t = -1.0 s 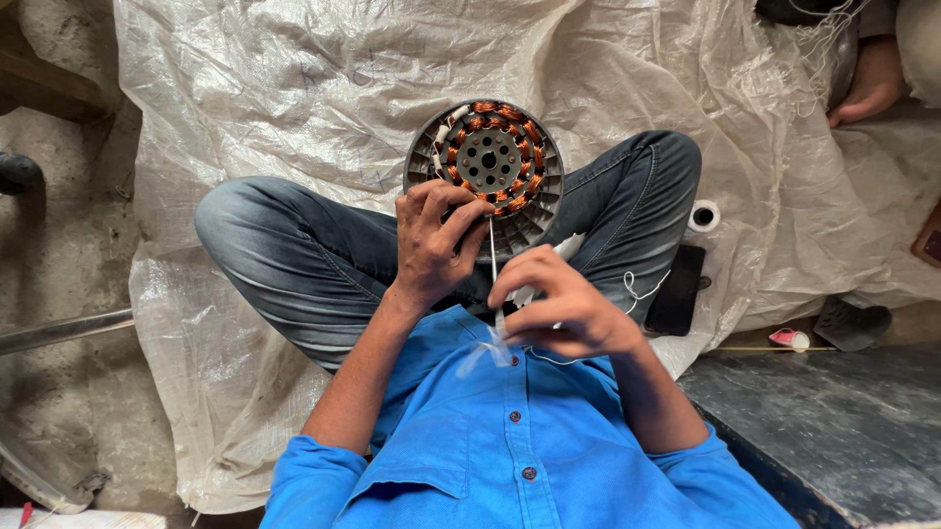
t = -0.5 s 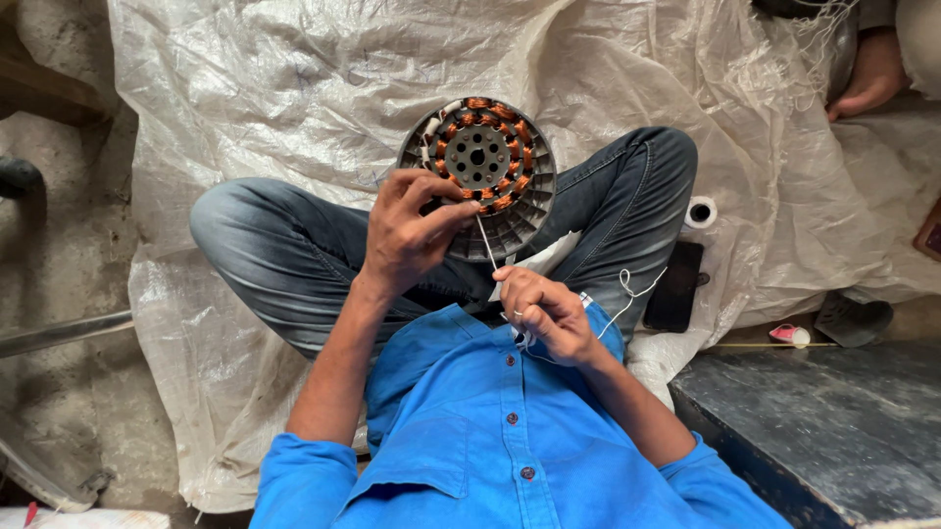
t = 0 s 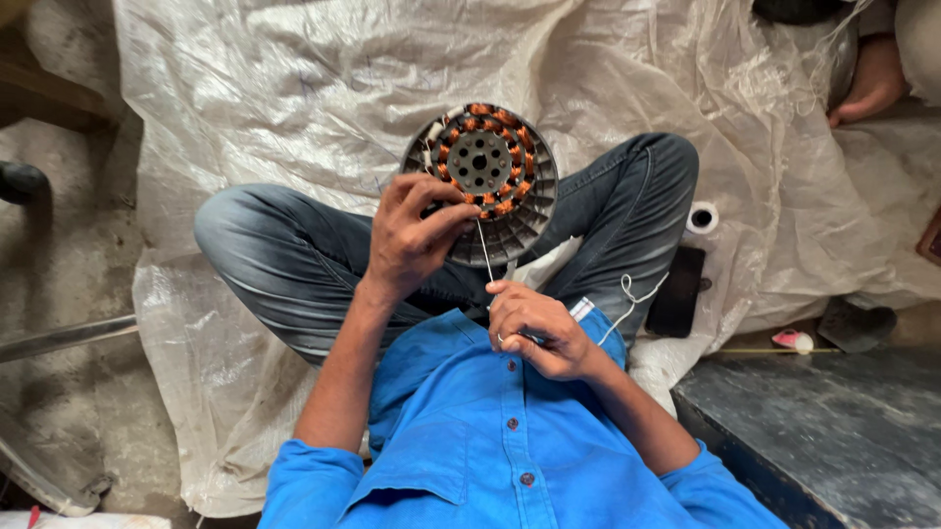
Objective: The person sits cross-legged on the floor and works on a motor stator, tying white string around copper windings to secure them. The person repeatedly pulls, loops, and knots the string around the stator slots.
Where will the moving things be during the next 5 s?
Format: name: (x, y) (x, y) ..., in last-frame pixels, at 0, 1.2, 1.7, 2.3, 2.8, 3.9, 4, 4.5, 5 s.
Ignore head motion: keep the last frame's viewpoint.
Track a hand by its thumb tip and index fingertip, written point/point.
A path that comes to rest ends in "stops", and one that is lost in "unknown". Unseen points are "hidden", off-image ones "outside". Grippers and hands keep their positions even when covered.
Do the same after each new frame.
white string: (493, 287) (481, 245) (383, 224) (393, 234) (330, 238) (320, 244) stops
left hand: (466, 227)/(472, 210) (416, 270)/(402, 241) (249, 208)/(291, 213) (355, 246)/(364, 229) (501, 304)/(503, 269) (448, 258)/(447, 237) (475, 275)/(482, 260) (491, 289)/(494, 275) (478, 291)/(482, 270)
right hand: (501, 344)/(508, 345) (586, 254)/(583, 244) (571, 243)/(573, 233) (523, 253)/(529, 243) (511, 291)/(516, 278) (528, 299)/(514, 287) (528, 301)/(507, 288) (502, 289)/(498, 265) (531, 254)/(530, 244)

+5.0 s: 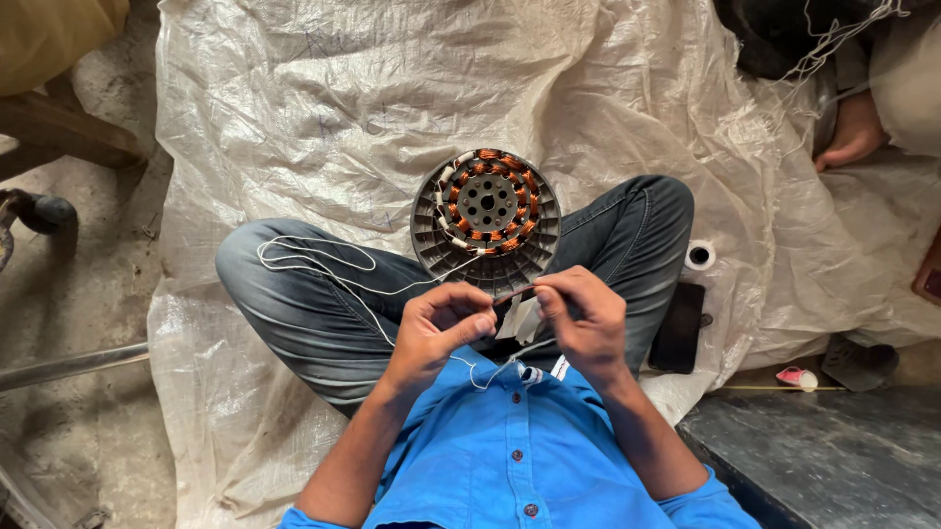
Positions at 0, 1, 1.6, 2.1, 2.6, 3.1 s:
left hand: (485, 323)/(489, 303) (500, 326)/(506, 330) (499, 321)/(498, 314) (504, 326)/(500, 315) (505, 326)/(503, 313) (502, 326)/(504, 321)
right hand: (536, 288)/(535, 278) (519, 311)/(522, 300) (514, 314)/(516, 305) (514, 316)/(517, 312) (522, 324)/(520, 324) (514, 323)/(521, 316)

